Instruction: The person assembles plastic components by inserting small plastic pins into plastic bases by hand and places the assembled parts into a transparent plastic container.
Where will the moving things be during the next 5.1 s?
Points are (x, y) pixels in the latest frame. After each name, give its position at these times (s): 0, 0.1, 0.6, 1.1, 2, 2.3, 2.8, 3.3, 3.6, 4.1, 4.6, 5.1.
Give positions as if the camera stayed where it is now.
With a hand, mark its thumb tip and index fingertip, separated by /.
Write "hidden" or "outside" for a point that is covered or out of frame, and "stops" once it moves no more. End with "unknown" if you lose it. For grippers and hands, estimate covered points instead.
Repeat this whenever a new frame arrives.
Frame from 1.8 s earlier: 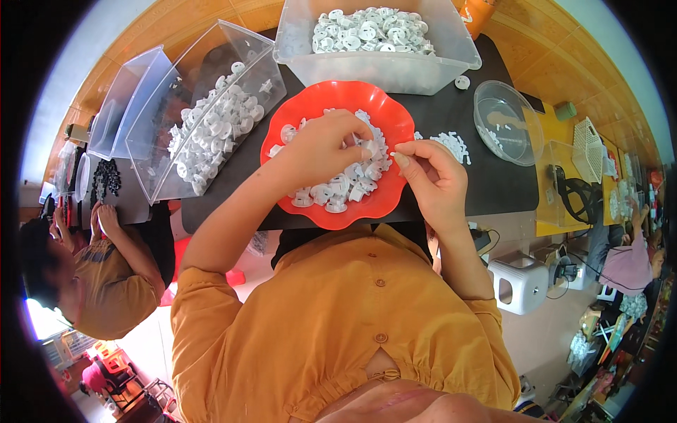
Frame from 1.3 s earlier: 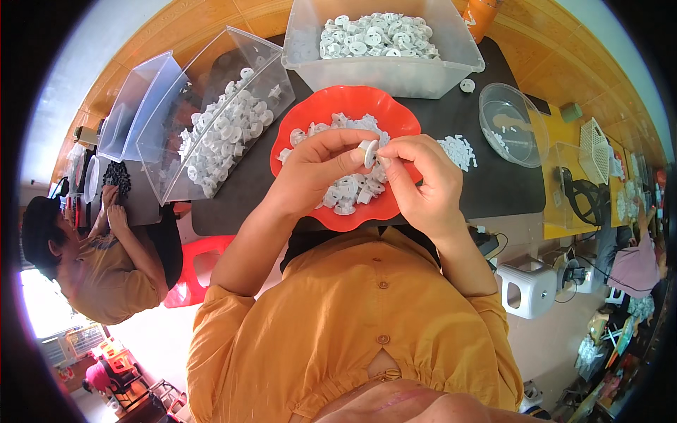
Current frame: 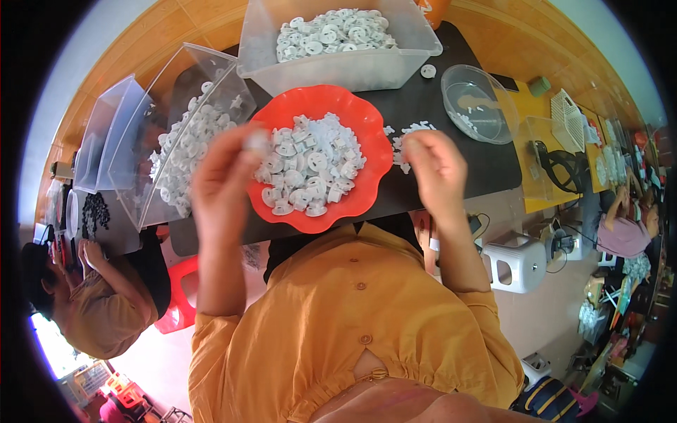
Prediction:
round white plastic base: (257, 142) (180, 134) hidden hidden hidden hidden hidden hidden hidden hidden hidden hidden
round white plastic base: hidden hidden hidden (353, 158) (313, 151) (314, 155) (318, 157) (311, 152) (313, 155) (311, 154) (311, 154) (304, 154)
small white plastic pin: hidden hidden (441, 194) (384, 173) hidden hidden hidden (326, 147) (321, 151) hidden hidden hidden
left hand: (251, 152)/(251, 129) (179, 142)/(169, 122) (343, 170)/(349, 151) (343, 170)/(355, 143) (306, 165)/(308, 137) (308, 170)/(307, 141) (312, 171)/(312, 144) (303, 167)/(303, 138) (306, 168)/(304, 139) (307, 168)/(306, 140) (302, 164)/(307, 136) (289, 164)/(287, 138)
right hand: (408, 148)/(406, 143) (449, 145)/(450, 140) (447, 211)/(450, 197) (393, 178)/(391, 169) (328, 153)/(332, 148) (329, 159)/(334, 153) (333, 154)/(332, 153) (334, 149)/(338, 146) (329, 148)/(334, 144) (322, 153)/(325, 146) stops

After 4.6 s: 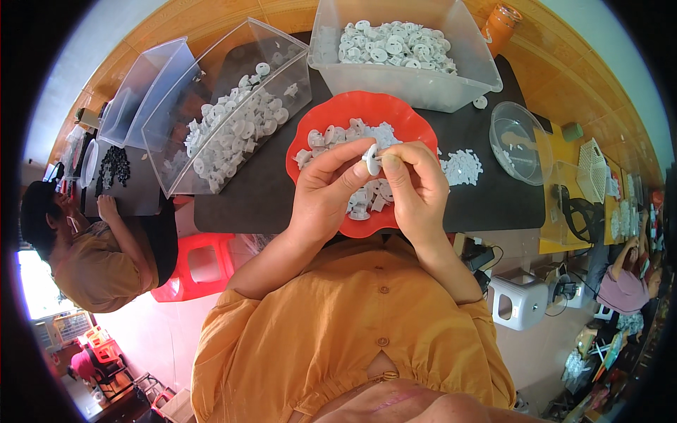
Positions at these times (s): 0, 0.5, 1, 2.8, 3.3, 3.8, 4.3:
round white plastic base: hidden hidden hidden (367, 167) (356, 183) (158, 114) hidden
left hand: (361, 168)/(370, 142) (349, 165)/(351, 138) (287, 125)/(297, 109) (368, 184)/(364, 155) (360, 198)/(356, 170) (168, 122)/(154, 102) (358, 132)/(357, 122)
right hand: (385, 161)/(385, 157) (386, 163)/(384, 158) (470, 173)/(463, 167) (382, 166)/(381, 161) (373, 178)/(375, 173) (455, 202)/(458, 194) (447, 238)/(453, 218)

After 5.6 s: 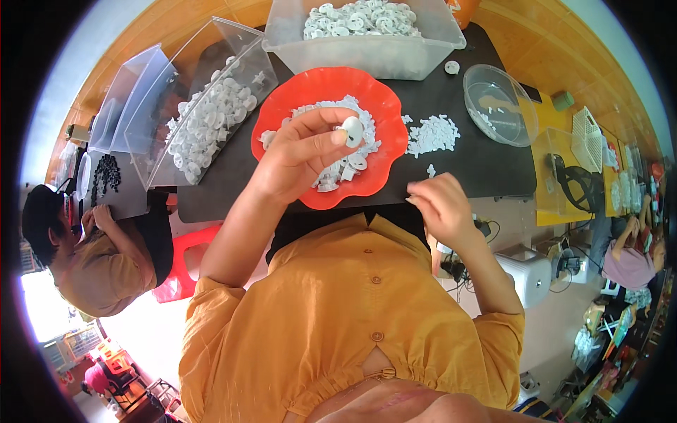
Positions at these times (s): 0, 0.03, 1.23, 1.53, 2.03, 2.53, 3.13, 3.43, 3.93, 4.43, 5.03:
round white plastic base: (351, 131) (354, 133) (343, 148) (338, 144) (323, 123) (319, 130) (325, 134) (338, 137) (352, 147) (348, 152) (348, 153)
small white plastic pin: hidden hidden hidden hidden hidden hidden (426, 172) (423, 192) hidden hidden hidden
left hand: (337, 134)/(353, 115) (338, 136)/(354, 116) (349, 163)/(343, 131) (345, 163)/(338, 128) (324, 143)/(315, 104) (304, 133)/(313, 110) (314, 137)/(321, 116) (330, 146)/(335, 117) (347, 166)/(349, 127) (347, 173)/(349, 131) (346, 173)/(349, 134)
right hand: (417, 201)/(413, 192) (418, 196)/(416, 186) (355, 143)/(355, 139) (354, 142)/(351, 133) (376, 134)/(376, 132) (440, 185)/(442, 177) (431, 200)/(434, 181) (425, 195)/(426, 194) (364, 151)/(370, 144) (359, 150)/(367, 145) (360, 151)/(361, 148)

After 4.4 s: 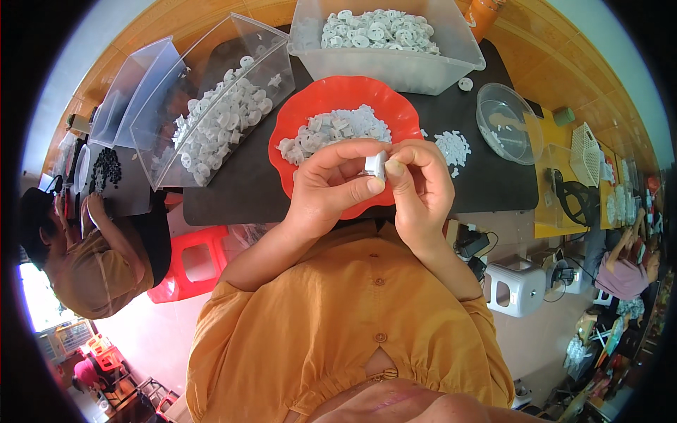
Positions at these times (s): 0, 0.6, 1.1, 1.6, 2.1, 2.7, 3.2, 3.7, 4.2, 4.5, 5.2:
round white plastic base: (377, 166) (375, 167) (165, 94) hidden hidden hidden hidden hidden hidden hidden hidden
round white plastic base: hidden hidden hidden hidden hidden (357, 135) (346, 140) (350, 145) (178, 87) hidden hidden
small white plastic pin: hidden hidden hidden (469, 191) (428, 190) (367, 139) hidden hidden hidden hidden hidden
small white plastic pin: hidden hidden hidden hidden hidden hidden hidden hidden hidden (476, 164) (462, 174)
left hand: (375, 187)/(378, 145) (372, 187)/(377, 148) (176, 104)/(164, 83) (327, 123)/(335, 111) (339, 129)/(343, 116) (342, 135)/(359, 119) (332, 150)/(343, 125) (340, 155)/(349, 128) (176, 95)/(171, 80) (282, 110)/(287, 89) (374, 136)/(382, 122)
right hand: (387, 165)/(395, 160) (388, 166)/(388, 163) (482, 157)/(480, 149) (472, 209)/(479, 191) (433, 196)/(435, 190) (372, 147)/(373, 136) (360, 151)/(363, 144) (364, 151)/(365, 143) (477, 153)/(477, 151) (478, 179)/(477, 172) (473, 188)/(470, 179)

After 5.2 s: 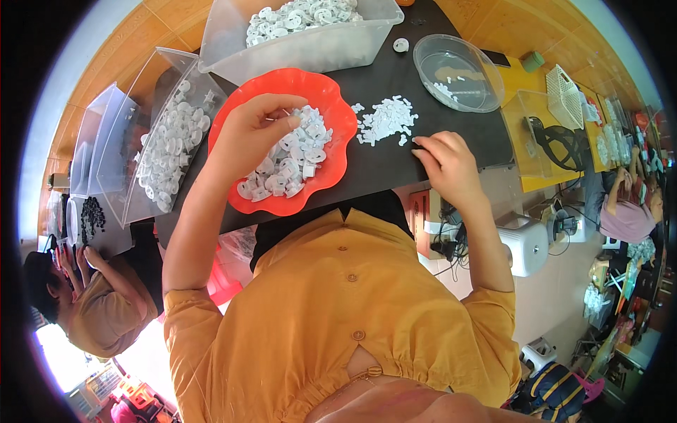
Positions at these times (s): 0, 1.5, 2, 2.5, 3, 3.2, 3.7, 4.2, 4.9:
round white plastic base: hidden (314, 143) (312, 145) (314, 148) (167, 122) hidden hidden hidden hidden
round white plastic base: hidden hidden hidden hidden hidden hidden hidden (298, 136) (268, 143)
small white plastic pin: (413, 140) (329, 143) hidden hidden hidden hidden hidden hidden hidden
small white plastic pin: hidden hidden hidden hidden hidden hidden (430, 161) (340, 140) (272, 127)
left hand: (295, 124)/(302, 108) (312, 164)/(312, 124) (314, 167)/(310, 129) (315, 171)/(311, 131) (171, 138)/(153, 117) (117, 148)/(104, 135) (282, 150)/(292, 136) (292, 140)/(305, 130) (269, 157)/(263, 120)
right hand: (428, 152)/(421, 143) (328, 151)/(333, 144) (322, 152)/(329, 145) (323, 152)/(326, 147) (414, 103)/(405, 94) (429, 115)/(413, 101) (438, 182)/(440, 162) (348, 145)/(349, 139) (287, 135)/(281, 128)

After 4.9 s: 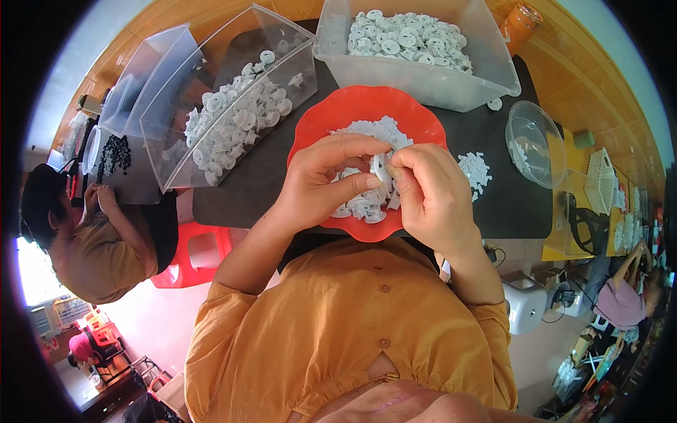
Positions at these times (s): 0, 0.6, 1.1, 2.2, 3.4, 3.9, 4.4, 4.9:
round white plastic base: (379, 169) (373, 167) (186, 96) hidden hidden hidden hidden hidden
round white plastic base: hidden hidden hidden (395, 130) (402, 162) (396, 169) hidden hidden
left hand: (374, 183)/(382, 144) (367, 183)/(377, 145) (189, 105)/(182, 78) (389, 126)/(394, 121) (385, 160)/(400, 148) (382, 169)/(396, 155) (364, 176)/(376, 156) (211, 81)/(208, 60)
right hand: (400, 169)/(402, 162) (386, 170)/(383, 162) (493, 162)/(487, 150) (465, 229)/(470, 227) (410, 170)/(413, 164) (404, 177)/(409, 169) (492, 165)/(492, 160) (490, 168)/(490, 163)

